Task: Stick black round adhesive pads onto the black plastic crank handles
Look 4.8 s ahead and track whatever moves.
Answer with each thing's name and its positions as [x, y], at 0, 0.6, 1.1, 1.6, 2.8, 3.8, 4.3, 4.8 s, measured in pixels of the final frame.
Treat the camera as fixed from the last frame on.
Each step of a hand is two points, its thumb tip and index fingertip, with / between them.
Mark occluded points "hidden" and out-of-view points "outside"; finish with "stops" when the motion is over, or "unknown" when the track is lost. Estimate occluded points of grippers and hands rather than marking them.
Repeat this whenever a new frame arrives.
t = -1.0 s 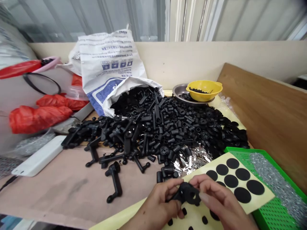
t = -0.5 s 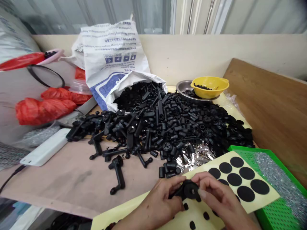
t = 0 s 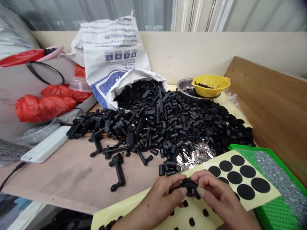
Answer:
black plastic crank handle: [182, 187] [180, 188] [173, 201] hidden hidden hidden hidden hidden
black round adhesive pad: [191, 187] [187, 190] [178, 200] hidden hidden hidden hidden hidden
black plastic crank handle: hidden hidden hidden hidden hidden [139, 171] [152, 180] [180, 193]
black round adhesive pad: hidden [190, 183] [190, 183] [190, 183] hidden hidden hidden [199, 198]
yellow backing sheet of black pads: [196, 199] [196, 199] [196, 199] [188, 202] [184, 196] [191, 201] stops
left hand: [186, 192]/[190, 187] [188, 187]/[188, 188] [180, 202]/[182, 194] unknown
right hand: [198, 187]/[202, 196] [197, 190]/[192, 193] [183, 198]/[170, 193] [201, 186]/[197, 182] unknown

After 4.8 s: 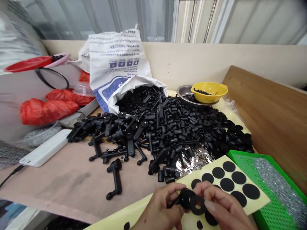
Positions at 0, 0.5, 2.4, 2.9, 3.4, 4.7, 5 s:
black plastic crank handle: [179, 200] [180, 202] [168, 222] hidden hidden hidden hidden
black round adhesive pad: [198, 205] [192, 203] [173, 223] hidden hidden hidden hidden
black round adhesive pad: [196, 184] [196, 184] [196, 184] [196, 184] [196, 184] [195, 193] [195, 193]
yellow backing sheet of black pads: [194, 206] [194, 206] [194, 206] [184, 205] [187, 199] [185, 198] [185, 198]
left hand: [189, 211]/[188, 193] [180, 214]/[188, 190] [178, 227]/[181, 214] unknown

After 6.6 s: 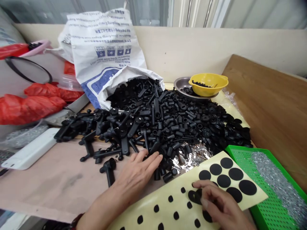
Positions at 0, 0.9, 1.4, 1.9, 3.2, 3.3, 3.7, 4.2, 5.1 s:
black plastic crank handle: [154, 150] [133, 156] [163, 201] [177, 201] [174, 189] [177, 195] [181, 202] stops
black round adhesive pad: [198, 196] [205, 186] [209, 187] [197, 198] hidden hidden [191, 203] stops
left hand: [146, 165]/[162, 157] [138, 160]/[138, 148] [174, 203]/[175, 181] [183, 206]/[186, 186] [176, 193]/[181, 176] [179, 196]/[185, 182] [179, 189]/[185, 185] [181, 192]/[188, 194] [181, 192]/[187, 203]
right hand: [203, 196]/[208, 208] [211, 185]/[213, 197] [213, 185]/[216, 195] [203, 200]/[208, 211] unknown

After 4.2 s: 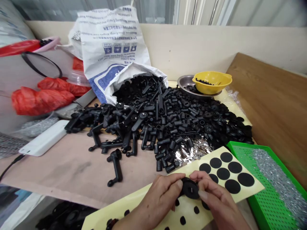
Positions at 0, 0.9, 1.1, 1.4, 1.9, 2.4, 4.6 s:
black plastic crank handle: [183, 188] [182, 189] [182, 190] [183, 189] [182, 189] [182, 190] [167, 205]
black round adhesive pad: [190, 189] [190, 189] [190, 190] [190, 189] [190, 189] [189, 190] [176, 189]
left hand: [183, 179]/[189, 183] [183, 180]/[188, 191] [183, 180]/[189, 187] [183, 183]/[189, 185] [183, 182]/[188, 187] [183, 184]/[188, 188] [174, 187]/[179, 179]
right hand: [200, 190]/[203, 200] [198, 190]/[203, 199] [198, 190]/[202, 199] [198, 188]/[202, 198] [197, 189]/[202, 199] [195, 189]/[199, 197] [184, 191]/[181, 195]

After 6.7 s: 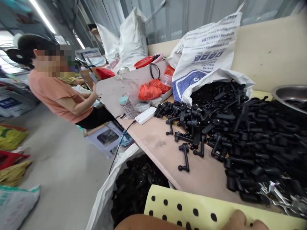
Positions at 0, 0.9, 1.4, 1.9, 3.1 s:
black plastic crank handle: [185, 157] [185, 157] [183, 152] [251, 219] [261, 228]
yellow backing sheet of black pads: hidden [259, 227] outside stops

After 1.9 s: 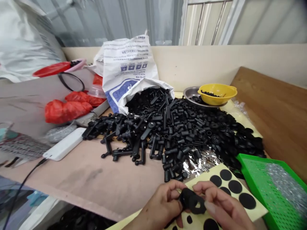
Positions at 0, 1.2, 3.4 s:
black plastic crank handle: [180, 203] [186, 206] hidden
yellow backing sheet of black pads: [194, 210] [194, 210] [182, 222]
left hand: [194, 204]/[188, 194] [191, 201]/[194, 197] outside/[163, 228]
right hand: [204, 200]/[206, 210] [203, 200]/[208, 212] [223, 229]/[215, 223]

